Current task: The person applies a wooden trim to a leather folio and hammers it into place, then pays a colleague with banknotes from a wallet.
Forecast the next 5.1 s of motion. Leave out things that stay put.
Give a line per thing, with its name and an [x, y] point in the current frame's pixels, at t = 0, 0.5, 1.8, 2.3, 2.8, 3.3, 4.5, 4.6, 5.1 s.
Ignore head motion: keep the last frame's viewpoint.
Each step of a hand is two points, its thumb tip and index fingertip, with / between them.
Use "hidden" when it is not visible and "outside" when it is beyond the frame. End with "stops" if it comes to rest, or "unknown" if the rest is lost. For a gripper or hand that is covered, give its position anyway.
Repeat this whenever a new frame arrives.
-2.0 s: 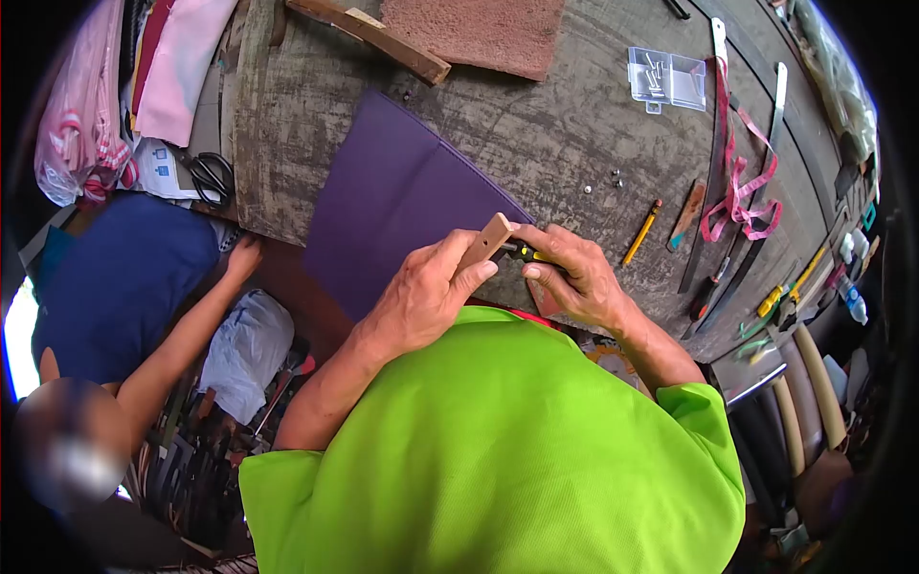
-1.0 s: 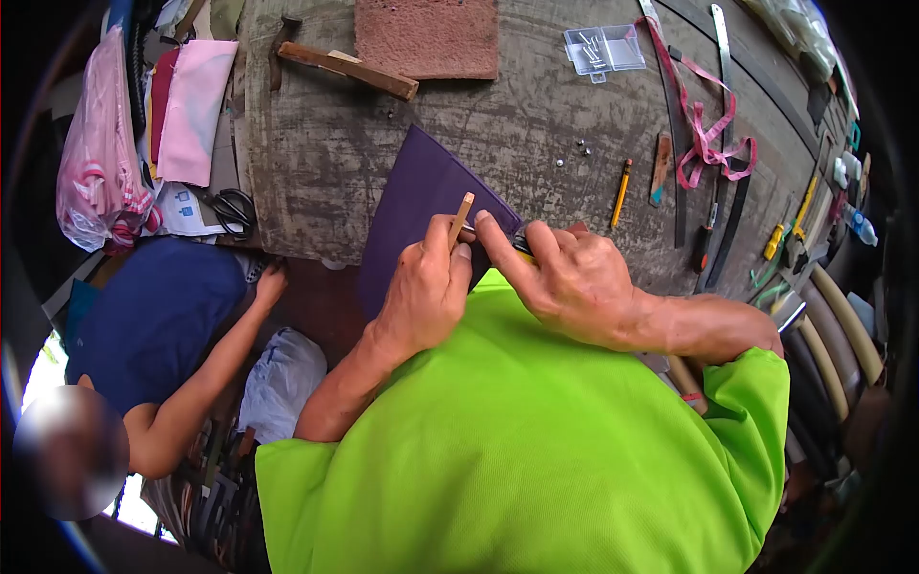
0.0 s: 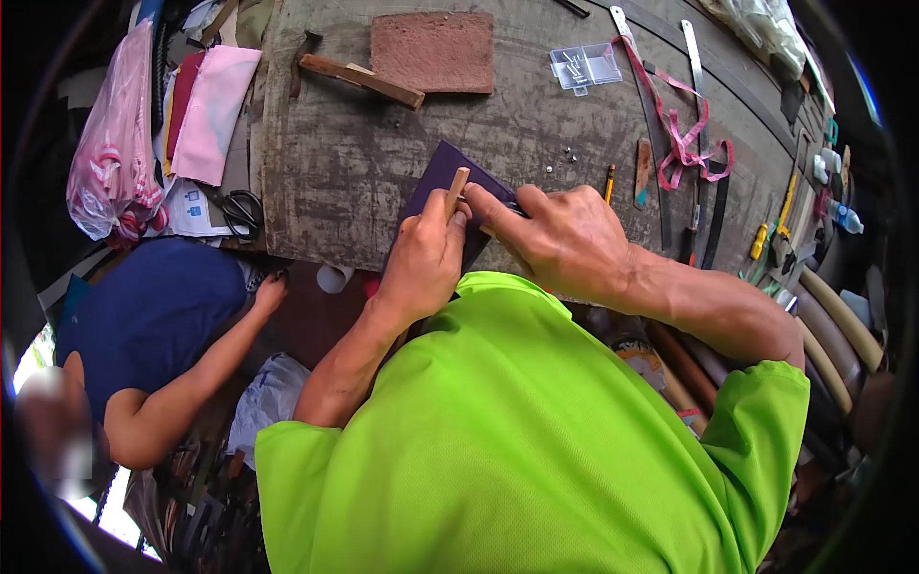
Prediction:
purple leather folio: [438, 201] [440, 218] [369, 241] [385, 251] [249, 232] [293, 201] stops
wooden trim strip: [451, 204] [475, 231] [361, 215] [384, 220] [280, 217] [350, 174] stops
wooden-handled hammer: [352, 76] [352, 76] [352, 76] [352, 76] [352, 76] [334, 71] [394, 138] [391, 140] [397, 143]
yellow and black pliers: [514, 210] hidden [645, 208] stops
left hand: [463, 212]/[460, 205] [476, 240]/[466, 232] [365, 176]/[387, 155] [409, 196]/[419, 170] [302, 254]/[261, 212] [364, 178]/[337, 155] [363, 168]/[344, 148] stops
right hand: [511, 234]/[478, 190] [513, 276]/[490, 220] [410, 175]/[405, 140] [437, 188]/[412, 148] [301, 165]/[263, 151] [356, 93]/[356, 60] [403, 169]/[379, 129] [404, 166]/[378, 127] [411, 172]/[384, 133]

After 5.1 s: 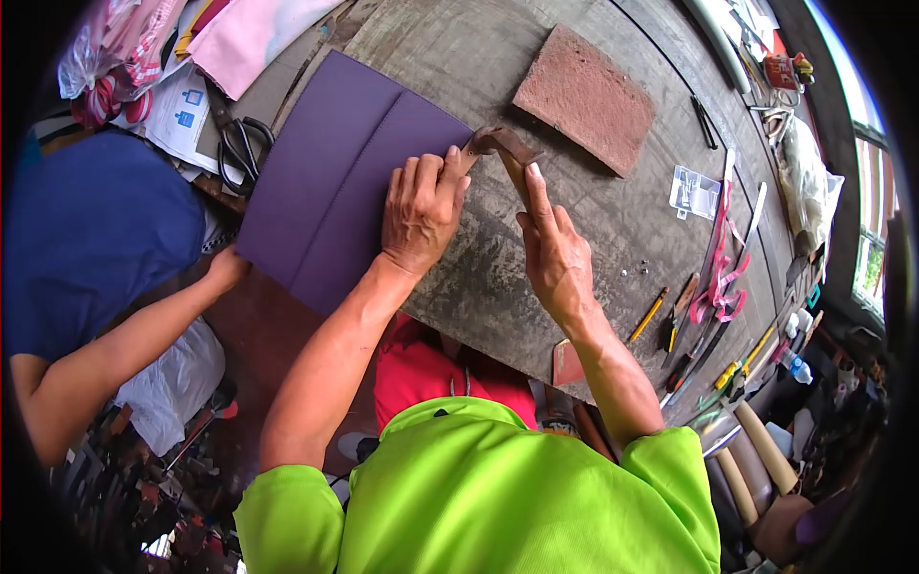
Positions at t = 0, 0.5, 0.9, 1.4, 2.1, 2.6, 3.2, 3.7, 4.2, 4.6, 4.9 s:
purple leather folio: [345, 184] [337, 192] [341, 194] [344, 197] [361, 201] [423, 211] [424, 206] stops
wooden trim strip: [442, 194] [422, 208] [423, 204] [427, 203] [446, 197] [492, 164] [488, 157] stops
wooden-handled hammer: [520, 179] [522, 251] [487, 226] [485, 225] [592, 290] [612, 302] [592, 312] [566, 303] [573, 300] stops
left hand: [465, 182]/[459, 147] [395, 285]/[383, 256] [379, 197]/[345, 168] [386, 201]/[343, 169] [445, 246]/[420, 212] [547, 163]/[556, 141] [549, 170]/[588, 144] stops
right hand: [523, 223]/[533, 166] [521, 293]/[532, 256] [493, 266]/[483, 218] [493, 262]/[484, 213] [586, 328]/[607, 288] [599, 331]/[629, 300] [571, 338]/[598, 312] [554, 332]/[573, 297] [557, 328]/[586, 295] [557, 330]/[587, 296] [556, 333]/[582, 302]

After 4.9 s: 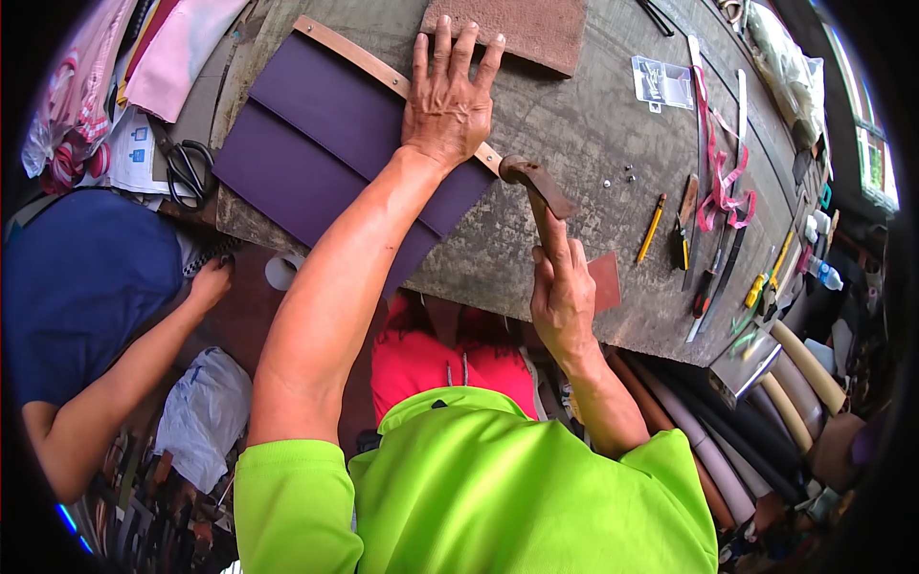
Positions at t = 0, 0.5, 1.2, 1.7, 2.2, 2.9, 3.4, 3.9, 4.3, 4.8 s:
purple leather folio: [349, 156] [339, 161] [342, 171] [327, 158] [312, 155] [326, 155] [338, 155] [341, 158] [345, 162] [335, 134]
wooden trim strip: [402, 86] [394, 86] [388, 76] [381, 77] [384, 79] [390, 79] [404, 89] [403, 90] [404, 90] [357, 98]
wooden-handled hammer: [544, 215] [544, 206] [451, 125] [417, 40] [366, 33] [516, 66] [525, 162] [559, 213] [618, 70] [622, 31]
left hand: [476, 88]/[505, 37] [457, 81]/[489, 32] [369, 50]/[366, 22] [372, 77]/[332, 48] [370, 77]/[329, 45] [396, 96]/[351, 55] [450, 133]/[385, 84] [446, 132]/[385, 83] [356, 83]/[388, 43] [323, 93]/[343, 55]
right hand: [537, 261]/[553, 215] [534, 249]/[550, 196] [460, 171]/[446, 106] [422, 86]/[392, 12] [377, 57]/[338, 4] [514, 103]/[500, 23] [534, 201]/[523, 147] [558, 246]/[558, 197] [629, 106]/[649, 63] [472, 198]/[476, 157]

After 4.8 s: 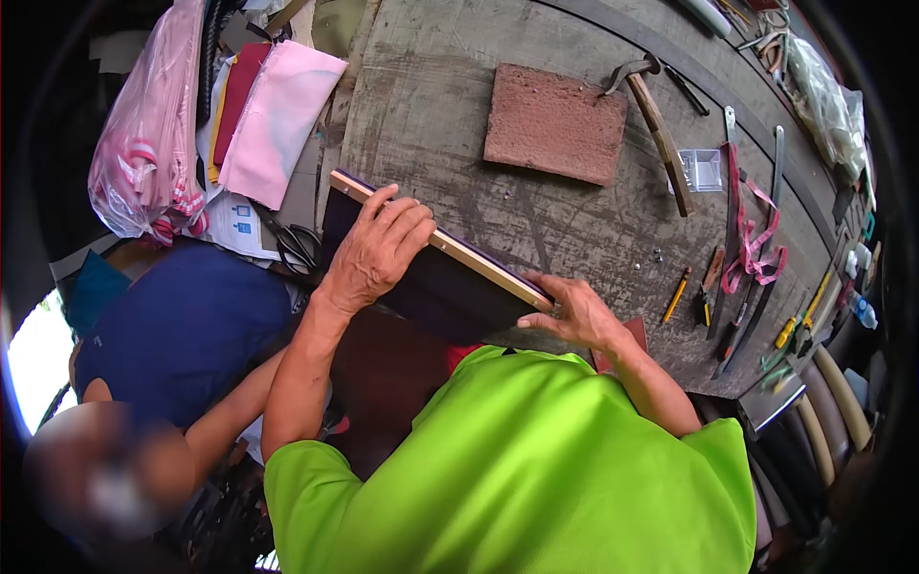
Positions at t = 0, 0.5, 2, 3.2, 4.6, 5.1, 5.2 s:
purple leather folio: [431, 273] [408, 280] [443, 314] [479, 284] [477, 291] [495, 284] [494, 286]
wooden trim strip: [442, 243] [408, 260] [425, 245] [485, 221] [489, 226] [500, 221] [499, 223]
left hand: [418, 243]/[429, 219] [315, 220]/[316, 193] [343, 191]/[349, 165] [450, 224]/[449, 206] [416, 233]/[417, 205] [483, 226]/[491, 211] [484, 227]/[490, 211]
right hand: [522, 312]/[528, 272] [508, 334]/[514, 305] [456, 321]/[486, 271] [504, 224]/[508, 210] [568, 265]/[583, 249] [584, 259]/[597, 251] [571, 281]/[594, 266]

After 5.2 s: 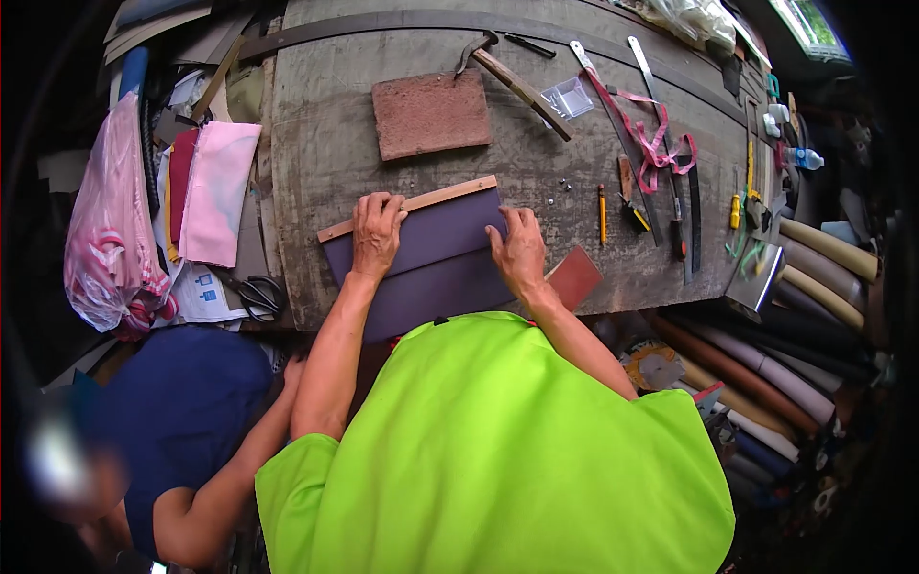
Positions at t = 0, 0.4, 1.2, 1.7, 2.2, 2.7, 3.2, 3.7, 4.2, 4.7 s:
purple leather folio: [427, 258] [419, 257] [437, 277] [456, 273] [443, 280] [438, 286] stops
wooden trim strip: [411, 204] [403, 210] [414, 240] [419, 243] [408, 245] [406, 248] stops
left hand: [401, 213]/[400, 198] [394, 218]/[392, 204] [408, 252]/[404, 235] [464, 212]/[466, 199] [375, 281]/[369, 262] [361, 290]/[358, 273] [348, 298]/[347, 283] [351, 329]/[341, 298] [343, 309]/[339, 292] [348, 304]/[341, 289]
right hand: [490, 228]/[504, 208] [450, 261]/[447, 258] [431, 277]/[433, 276] [462, 268]/[461, 273] [444, 283]/[444, 289] [442, 285]/[442, 290] [420, 299]/[419, 304] [494, 246]/[504, 222] [494, 195]/[473, 188] [484, 193]/[470, 186]

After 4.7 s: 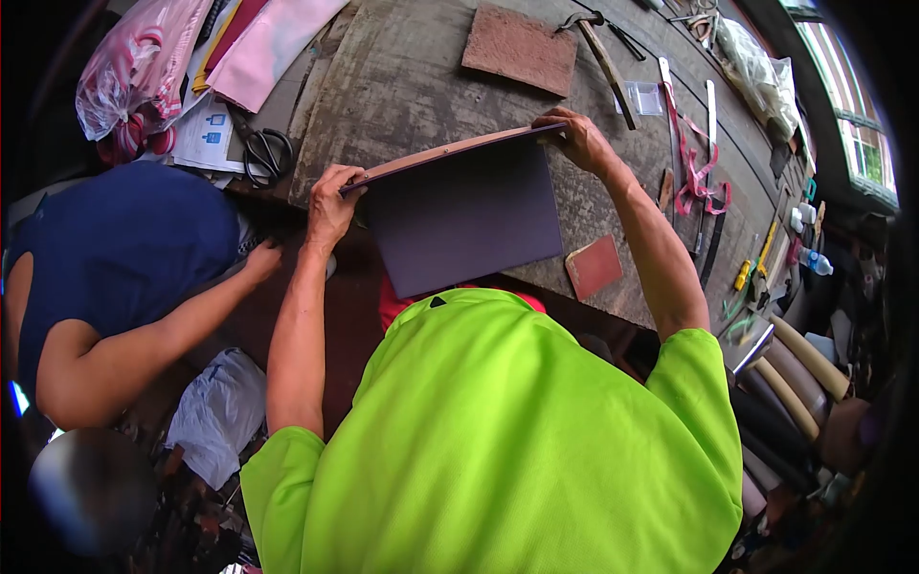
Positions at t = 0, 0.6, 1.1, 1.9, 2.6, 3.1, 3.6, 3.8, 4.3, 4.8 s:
purple leather folio: [459, 208] [463, 222] [448, 210] [423, 179] [411, 166] [402, 166] [403, 153] [422, 156] [431, 172] [442, 179]
wooden trim strip: [442, 151] [453, 180] [445, 158] [439, 131] [429, 137] [427, 149] [429, 135] [438, 116] [459, 118] [465, 122]
left hand: [360, 188]/[361, 168] [337, 227]/[323, 189] [329, 188]/[320, 147] [390, 128]/[390, 110] [361, 131]/[354, 115] [354, 152]/[352, 127] [349, 130]/[351, 119] [374, 91]/[375, 83] [413, 151]/[395, 119] [452, 131]/[408, 104]
right hand: [546, 135]/[535, 123] [588, 188]/[581, 144] [582, 187]/[572, 149] [460, 141]/[466, 126] [455, 152]/[459, 129] [378, 151]/[382, 124] [385, 135]/[390, 120] [507, 133]/[509, 134] [532, 172]/[543, 147] [545, 167]/[547, 154]

